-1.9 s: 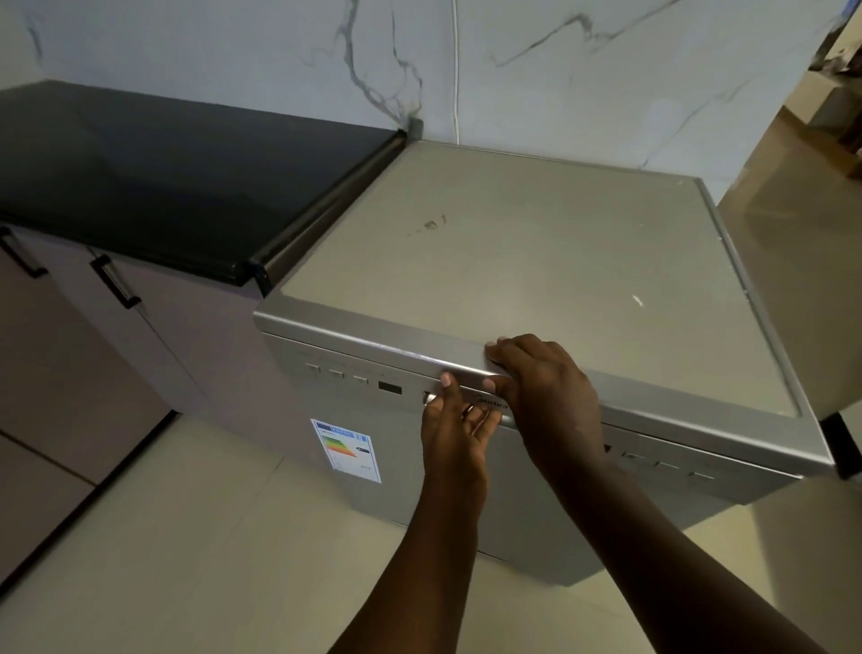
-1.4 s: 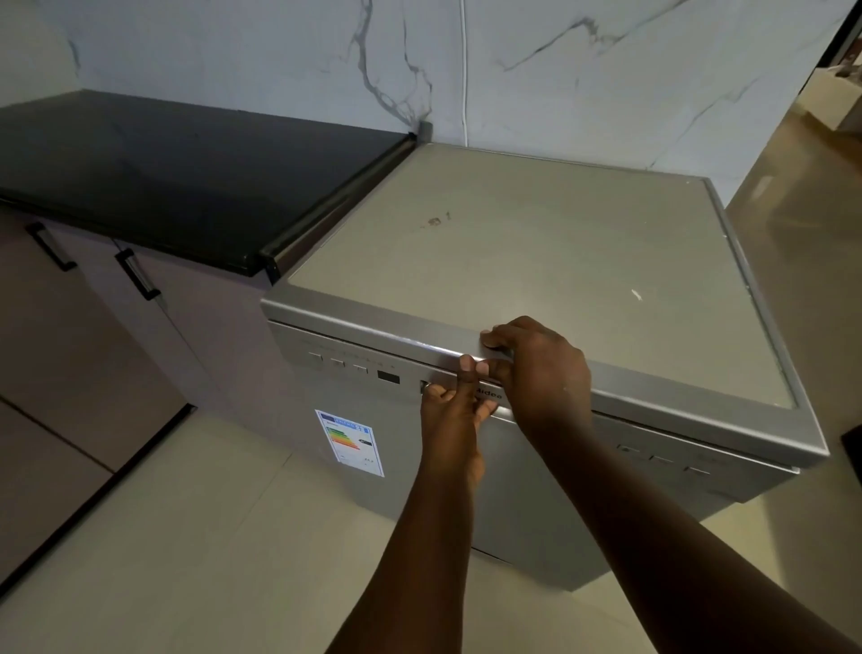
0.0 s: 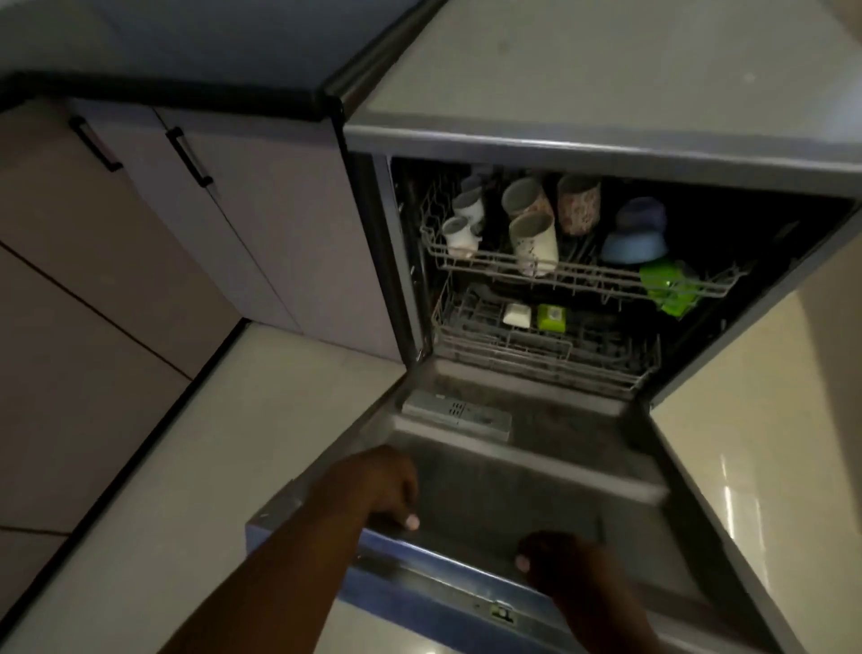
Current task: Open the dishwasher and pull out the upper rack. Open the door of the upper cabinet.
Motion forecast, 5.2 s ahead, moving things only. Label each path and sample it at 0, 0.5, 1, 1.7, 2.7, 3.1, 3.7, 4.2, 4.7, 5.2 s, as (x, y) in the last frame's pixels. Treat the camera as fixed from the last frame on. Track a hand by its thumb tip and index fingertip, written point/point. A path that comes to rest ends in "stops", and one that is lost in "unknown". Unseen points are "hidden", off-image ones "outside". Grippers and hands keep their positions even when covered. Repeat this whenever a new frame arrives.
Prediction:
silver dishwasher door: (519, 492) (502, 543) (500, 529) (501, 521) (501, 521) (501, 521) (501, 521) (501, 521) hidden hidden
upper wire dishwasher rack: (572, 249) (572, 249) (571, 244) (569, 235) (563, 307) (557, 335) (551, 362) (555, 357) (555, 357) hidden
left hand: (416, 530)/(407, 498) (405, 637)/(411, 594) outside/(409, 637) (471, 264)/(492, 231) (440, 378)/(457, 369) (430, 433)/(441, 426) (420, 471)/(428, 465) (357, 367)/(371, 360) unknown
right hand: (509, 539)/(507, 529) outside/(480, 642) outside/(473, 624) (589, 299)/(616, 251) (626, 417)/(612, 382) (610, 488)/(603, 451) (604, 558)/(592, 502) (500, 416)/(504, 398) unknown

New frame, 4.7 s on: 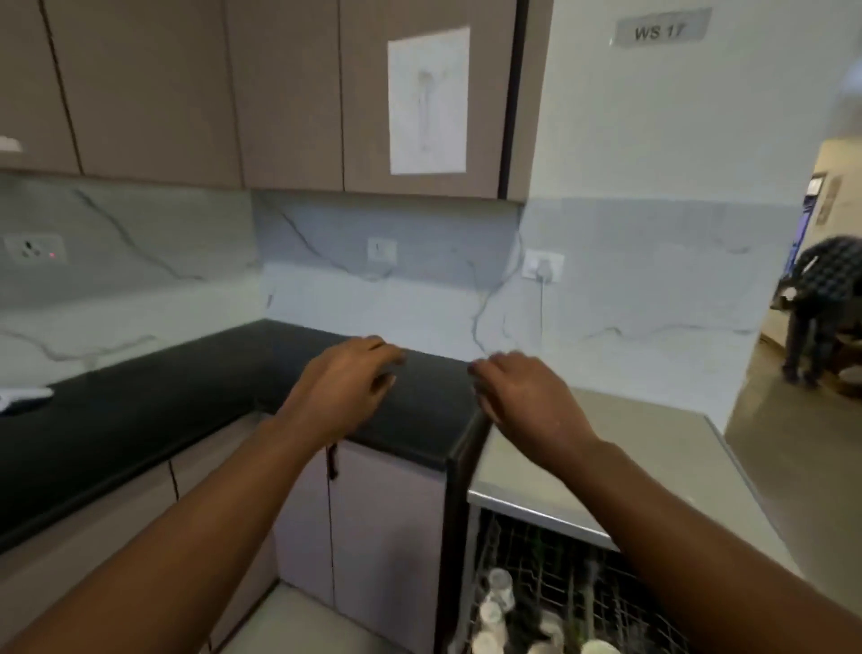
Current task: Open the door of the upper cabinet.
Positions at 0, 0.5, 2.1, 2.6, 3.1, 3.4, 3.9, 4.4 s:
brown cabinet door with paper drawing: (428, 97) (428, 97) (403, 110) (355, 94) (413, 83) (452, 75) (522, 60) (510, 63)
left hand: (389, 375)/(401, 358) (256, 248)/(266, 239) (332, 172)/(333, 170) (305, 163)/(315, 168) unknown
right hand: (486, 391)/(484, 379) (337, 256)/(335, 243) (366, 189)/(352, 169) (293, 131)/(316, 120) unknown

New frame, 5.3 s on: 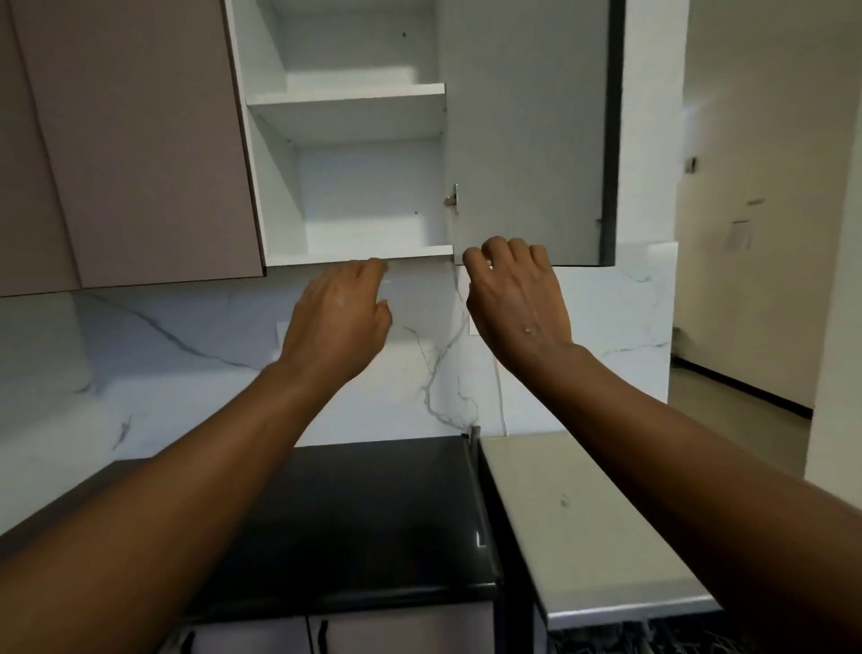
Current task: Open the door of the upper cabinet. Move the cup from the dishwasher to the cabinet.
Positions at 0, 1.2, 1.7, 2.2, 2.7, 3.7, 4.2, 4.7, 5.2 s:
cream mug with dark dashes: hidden outside outside outside outside outside (198, 344) (186, 234) (238, 234)
red floral mug: hidden outside outside outside outside (523, 542) (325, 298) (285, 226) (291, 230)
left hand: (380, 302)/(379, 270) outside outside outside outside (383, 633)/(267, 564) (231, 317)/(161, 278) (202, 205)/(164, 188) (248, 211)/(225, 197)
right hand: (507, 288)/(486, 276) outside outside outside outside (515, 597)/(550, 452) (317, 296)/(360, 253) (265, 213)/(304, 192) (276, 228)/(303, 213)

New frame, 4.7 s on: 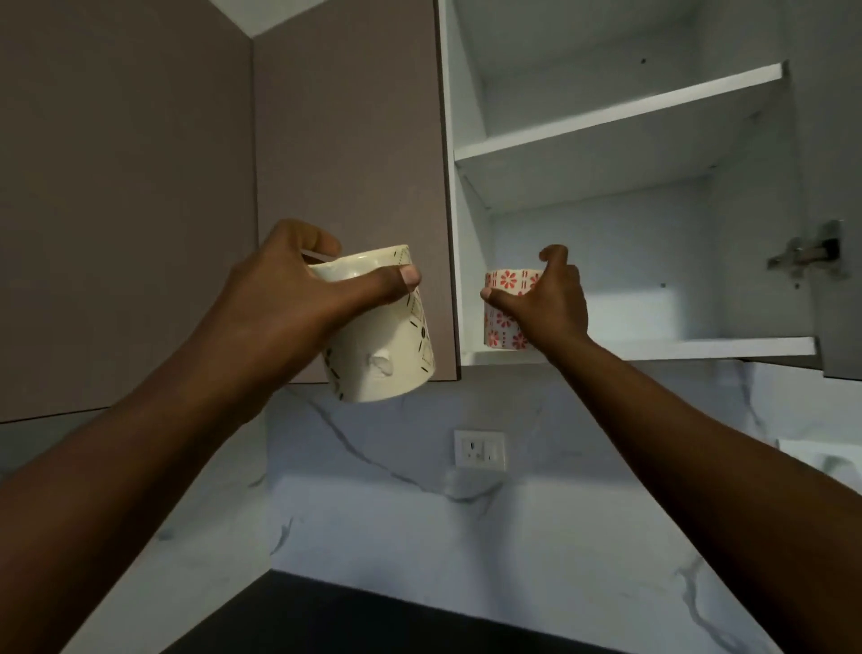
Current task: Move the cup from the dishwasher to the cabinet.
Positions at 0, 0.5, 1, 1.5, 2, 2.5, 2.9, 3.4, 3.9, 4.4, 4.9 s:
cream mug with dark dashes: (374, 326) (442, 322) (509, 316) (511, 324) (514, 324) (523, 328) (518, 329) (511, 325) stops
red floral mug: (510, 309) (498, 314) (535, 327) (536, 324) (538, 325) (548, 324) stops
left hand: (413, 266)/(349, 243) (463, 284)/(427, 266) (540, 293)/(493, 278) (531, 304)/(505, 294) (514, 321)/(505, 290) (533, 319)/(524, 292) (511, 320)/(510, 300) (481, 367)/(485, 343) (503, 577)/(500, 518) unknown
right hand: (481, 289)/(539, 254) (477, 312)/(514, 290) (521, 303)/(529, 296) (528, 308)/(535, 299) (544, 313)/(546, 309) (554, 312)/(553, 306) (544, 301)/(546, 297) (519, 340)/(518, 333) (551, 533)/(548, 509) unknown

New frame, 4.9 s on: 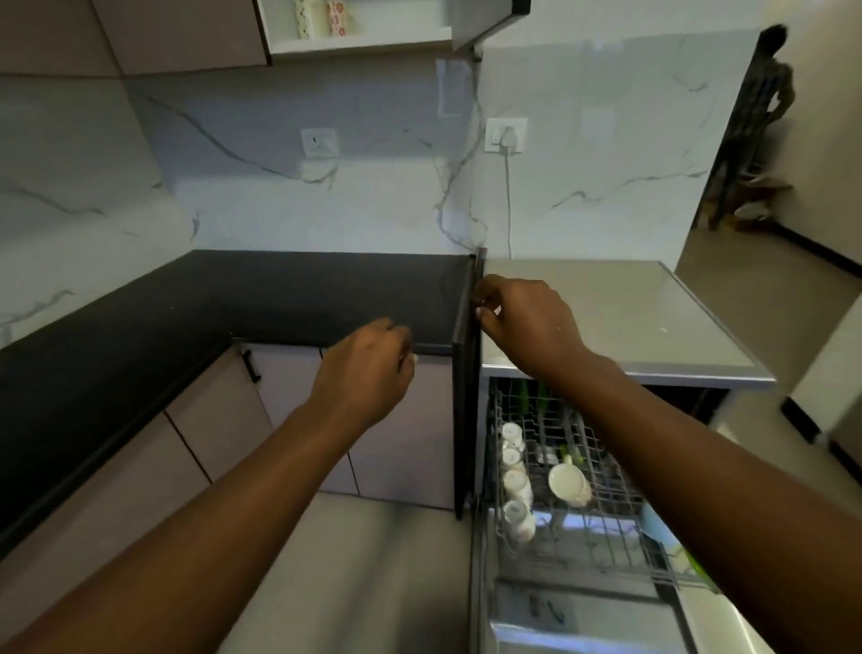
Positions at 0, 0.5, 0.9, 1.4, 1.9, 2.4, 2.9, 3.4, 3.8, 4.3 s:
red floral mug: (570, 485) (570, 485) (570, 485) (560, 483) (572, 467) (574, 450) (416, 328) (240, 49) outside outside
small white cup with orange print: (519, 521) (519, 521) (519, 521) (514, 514) (513, 529) (522, 493) (343, 361) (186, 124) (182, 6) outside
left hand: (414, 347)/(406, 346) (511, 406)/(501, 395) (542, 473)/(534, 451) (533, 502)/(521, 475) (523, 540)/(510, 496) (546, 493)/(532, 460) (366, 363)/(340, 330) (190, 115)/(155, 69) outside outside
right hand: (480, 301)/(475, 291) (556, 391)/(545, 378) (576, 501)/(564, 442) (586, 503)/(554, 463) (569, 483)/(571, 441) (566, 463)/(578, 422) (398, 345)/(437, 292) (200, 40)/outside outside outside

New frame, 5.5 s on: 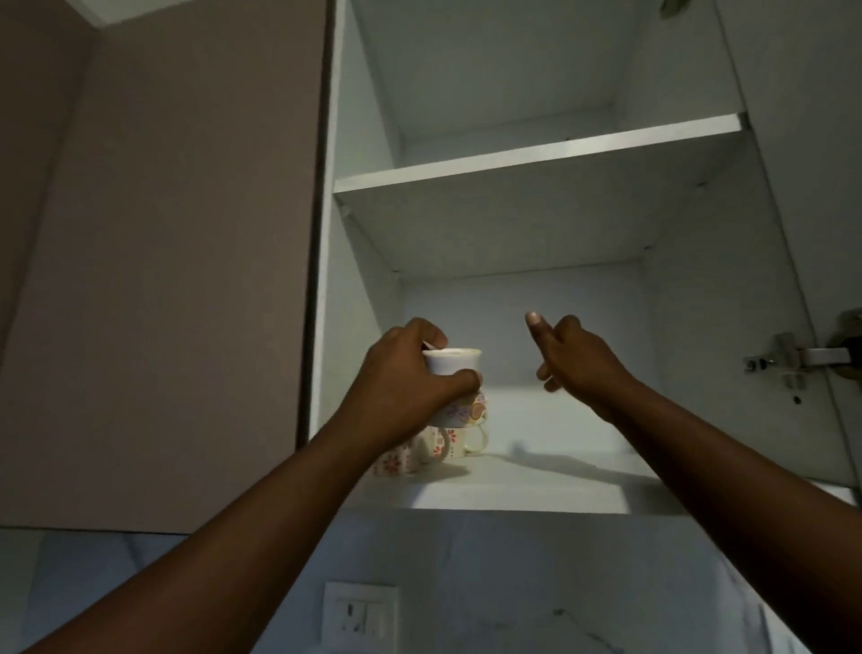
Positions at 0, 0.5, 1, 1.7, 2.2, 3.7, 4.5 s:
small white cup with orange print: (454, 386) (508, 435) (510, 438) (510, 438) (510, 438) hidden hidden
left hand: (477, 376)/(450, 346) (525, 425)/(500, 406) (489, 378)/(485, 360) (474, 385)/(484, 377) (489, 376)/(490, 363) unknown
right hand: (526, 310)/(550, 333) (546, 350)/(570, 356) (546, 357)/(568, 368) (540, 360)/(557, 379) (512, 382)/(524, 375) unknown

